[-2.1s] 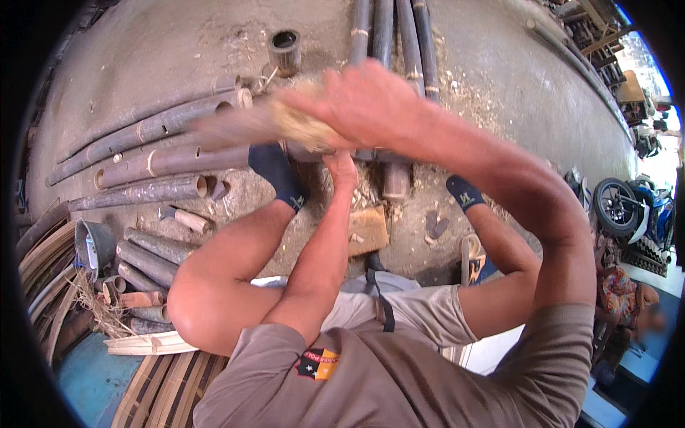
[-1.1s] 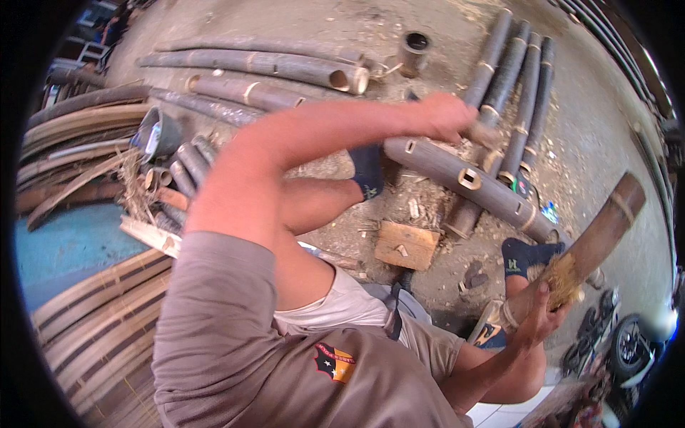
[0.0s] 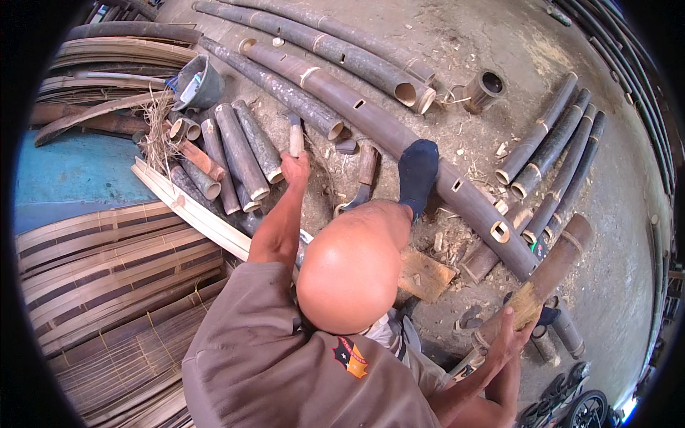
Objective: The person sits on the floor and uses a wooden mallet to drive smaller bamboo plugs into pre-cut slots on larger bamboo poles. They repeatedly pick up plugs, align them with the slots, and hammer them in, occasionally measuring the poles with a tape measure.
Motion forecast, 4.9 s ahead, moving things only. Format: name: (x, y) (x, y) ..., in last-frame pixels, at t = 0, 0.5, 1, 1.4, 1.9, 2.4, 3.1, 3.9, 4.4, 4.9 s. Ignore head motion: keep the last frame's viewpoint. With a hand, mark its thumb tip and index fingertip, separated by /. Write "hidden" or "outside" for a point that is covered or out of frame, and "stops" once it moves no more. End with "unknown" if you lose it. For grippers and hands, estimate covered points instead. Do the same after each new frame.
wooden mallet with a frayed middle: (532, 294) (527, 292) (526, 298) (525, 299) (536, 315) (523, 335) (523, 316) (538, 334) (521, 312) (530, 326)
curved-blade knife with a pale wooden handle: (295, 139) (313, 58) (484, 41) (466, 45) (542, 109) (533, 277) (533, 270) (530, 268) (525, 265) (541, 267)
left hand: (304, 151)/(290, 155) (305, 36)/(305, 43) (484, 24)/(461, 20) (468, 32)/(449, 34) (545, 108)/(524, 89) (520, 286)/(537, 271) (520, 277)/(529, 265) (516, 272)/(525, 261) (510, 270)/(521, 257) (527, 268)/(535, 250)
right hand: (511, 309)/(535, 301) (502, 306)/(529, 299) (500, 314)/(529, 308) (500, 314)/(525, 309) (507, 330)/(519, 320) (494, 350)/(508, 342) (501, 323)/(516, 331) (527, 341)/(524, 337) (507, 318)/(514, 315) (515, 335)/(519, 332)

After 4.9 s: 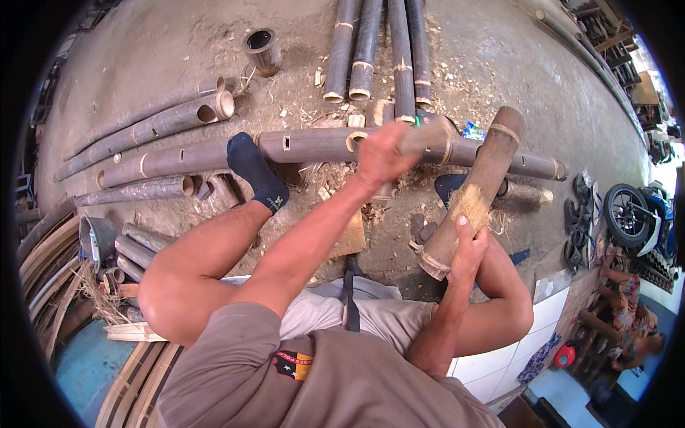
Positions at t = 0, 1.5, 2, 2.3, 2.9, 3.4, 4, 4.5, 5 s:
wooden mallet with a frayed middle: (472, 197) (511, 167) (468, 181) (464, 184) (433, 163) (292, 97) (186, 131) (291, 134) (504, 170)
curved-blade knife with a pale wooden handle: (405, 142) (412, 144) (414, 150) (410, 153) (302, 126) (303, 141) hidden hidden (419, 162)
left hand: (416, 151)/(408, 130) (429, 153)/(420, 137) (427, 160)/(422, 146) (423, 161)/(419, 147) (317, 112)/(317, 115) (320, 127)/(322, 133) (311, 140)/(309, 135) (331, 141)/(329, 132) (434, 173)/(430, 151)
right hand: (461, 218)/(469, 209) (504, 183)/(516, 171) (456, 199)/(474, 182) (455, 202)/(468, 191) (425, 185)/(443, 157) (338, 153)/(328, 66) (233, 159)/(184, 98) (330, 153)/(298, 100) (487, 199)/(518, 177)

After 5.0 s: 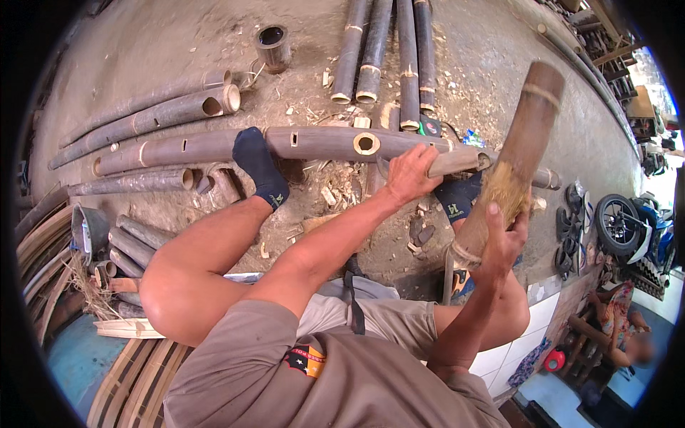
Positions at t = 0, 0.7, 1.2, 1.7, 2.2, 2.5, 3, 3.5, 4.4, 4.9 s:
wooden mallet with a frayed middle: (510, 177) (466, 207) (407, 239) (413, 246) (415, 244) (420, 248) stops
curved-blade knife with a pale wooden handle: (426, 166) (399, 136) (314, 99) (314, 97) (314, 97) (314, 97) (314, 107) (361, 179) (356, 185) (356, 183)
long bamboo pole with slots and a round hole: (303, 142) (303, 142) (303, 142) (303, 142) (319, 143) (356, 149) (355, 153) (358, 148) stops
left hand: (439, 178)/(436, 156) (419, 144)/(405, 130) (313, 108)/(314, 93) (302, 123)/(291, 105) (297, 163)/(297, 130) (334, 169)/(330, 132) stops
right hand: (492, 203)/(520, 184) (450, 239)/(479, 216) (414, 270)/(427, 242) (424, 275)/(438, 251) (424, 266)/(438, 237) (380, 160)/(390, 138) (322, 101)/(321, 92) (351, 182)/(357, 183) (342, 190)/(349, 189) (343, 189)/(348, 194)

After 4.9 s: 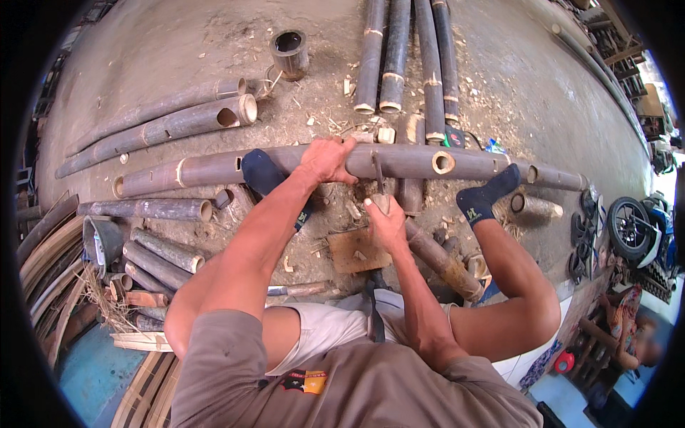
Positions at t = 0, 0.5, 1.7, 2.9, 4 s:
curved-blade knife with a pale wooden handle: (380, 197) (372, 197) (378, 207) (414, 228) (440, 178)
long bamboo pole with slots and a round hole: (383, 160) (385, 161) (383, 160) (320, 159) (324, 159)
left hand: (353, 183)/(350, 146) (350, 180)/(352, 142) (354, 181)/(357, 139) (369, 184)/(366, 145) (402, 167)/(375, 147)
right hand: (367, 202)/(371, 206) (356, 198)/(366, 200) (365, 202)/(367, 204) (417, 207)/(407, 201) (415, 167)/(423, 179)

